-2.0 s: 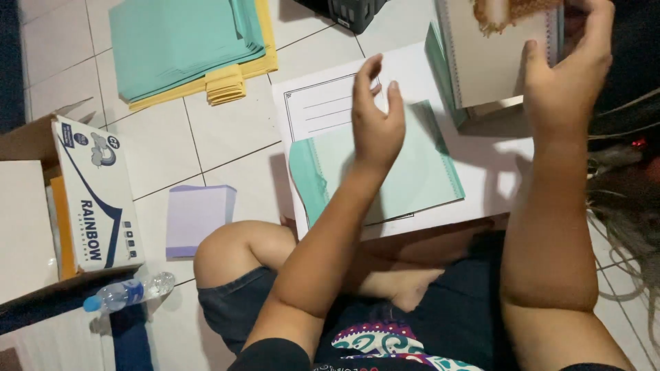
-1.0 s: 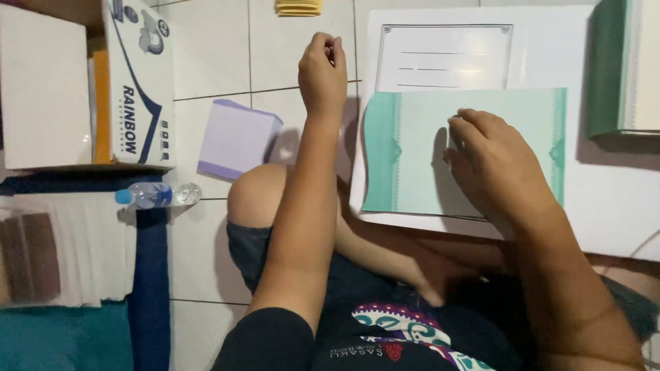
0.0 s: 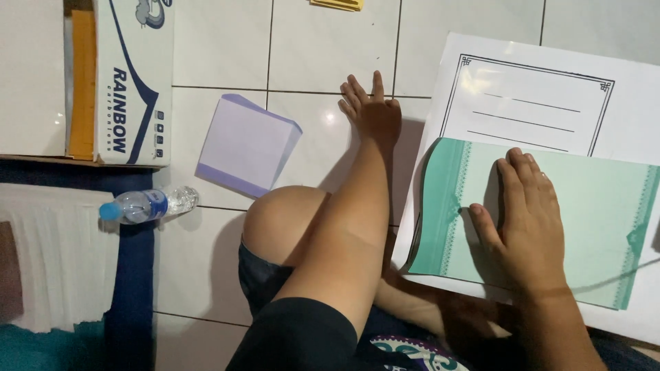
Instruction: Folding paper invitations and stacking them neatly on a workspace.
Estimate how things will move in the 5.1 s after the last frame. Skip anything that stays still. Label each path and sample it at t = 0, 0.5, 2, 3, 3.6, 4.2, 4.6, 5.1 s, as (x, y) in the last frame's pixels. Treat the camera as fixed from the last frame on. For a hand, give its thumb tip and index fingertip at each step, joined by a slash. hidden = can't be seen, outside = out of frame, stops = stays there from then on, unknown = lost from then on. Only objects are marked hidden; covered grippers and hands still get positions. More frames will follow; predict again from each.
mint green and cream invitation: (534, 221) (534, 221) (534, 221) (536, 199) (555, 207) (507, 192) (505, 189) (506, 186)
left hand: (387, 106)/(376, 74) (383, 108)/(382, 87) (356, 68)/(364, 65) (549, 238)/(561, 194) (540, 233)/(557, 206) (523, 204)/(531, 174) (535, 210)/(541, 163) (535, 207)/(544, 161)
right hand: (473, 204)/(503, 159) (464, 197)/(488, 156) (430, 190)/(429, 166) (606, 247)/(654, 236) outside/(602, 242) (548, 246)/(549, 224) (552, 202)/(564, 159) (547, 185)/(568, 142)

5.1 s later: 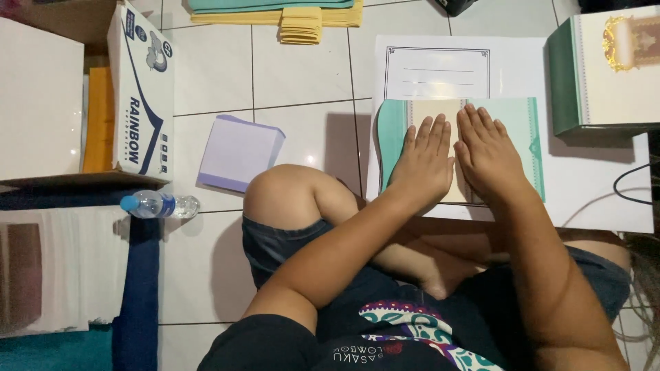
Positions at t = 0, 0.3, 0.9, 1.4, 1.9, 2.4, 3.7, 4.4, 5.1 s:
mint green and cream invitation: (431, 151) (430, 151) (432, 150) (428, 160) (451, 146) (431, 169) (430, 165) (440, 166) (429, 167)
left hand: (450, 157)/(447, 126) (448, 156)/(447, 124) (443, 159)/(448, 124) (457, 166)/(473, 153) (429, 120)/(415, 98) (441, 150)/(445, 115) (434, 153)/(440, 145) (456, 169)/(462, 168) (444, 149)/(442, 120)
right hand: (455, 142)/(461, 113) (453, 161)/(462, 128) (456, 161)/(469, 129) (500, 165)/(532, 139) (477, 193)/(481, 161) (483, 183)/(459, 176) (459, 182)/(458, 151) (512, 177)/(483, 165) (449, 176)/(457, 143)

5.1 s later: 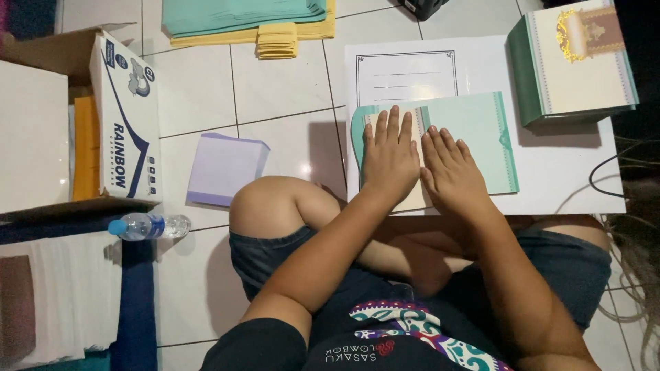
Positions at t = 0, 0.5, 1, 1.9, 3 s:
mint green and cream invitation: (399, 161) (401, 161) (402, 158) (407, 154) (570, 64)
left hand: (413, 142)/(409, 116) (412, 143)/(406, 115) (411, 148)/(403, 116) (402, 204)/(410, 190) (445, 181)/(450, 153)
right hand: (421, 167)/(426, 136) (417, 146)/(418, 115) (417, 133)/(417, 103) (464, 157)/(447, 134) (603, 100)/(629, 75)

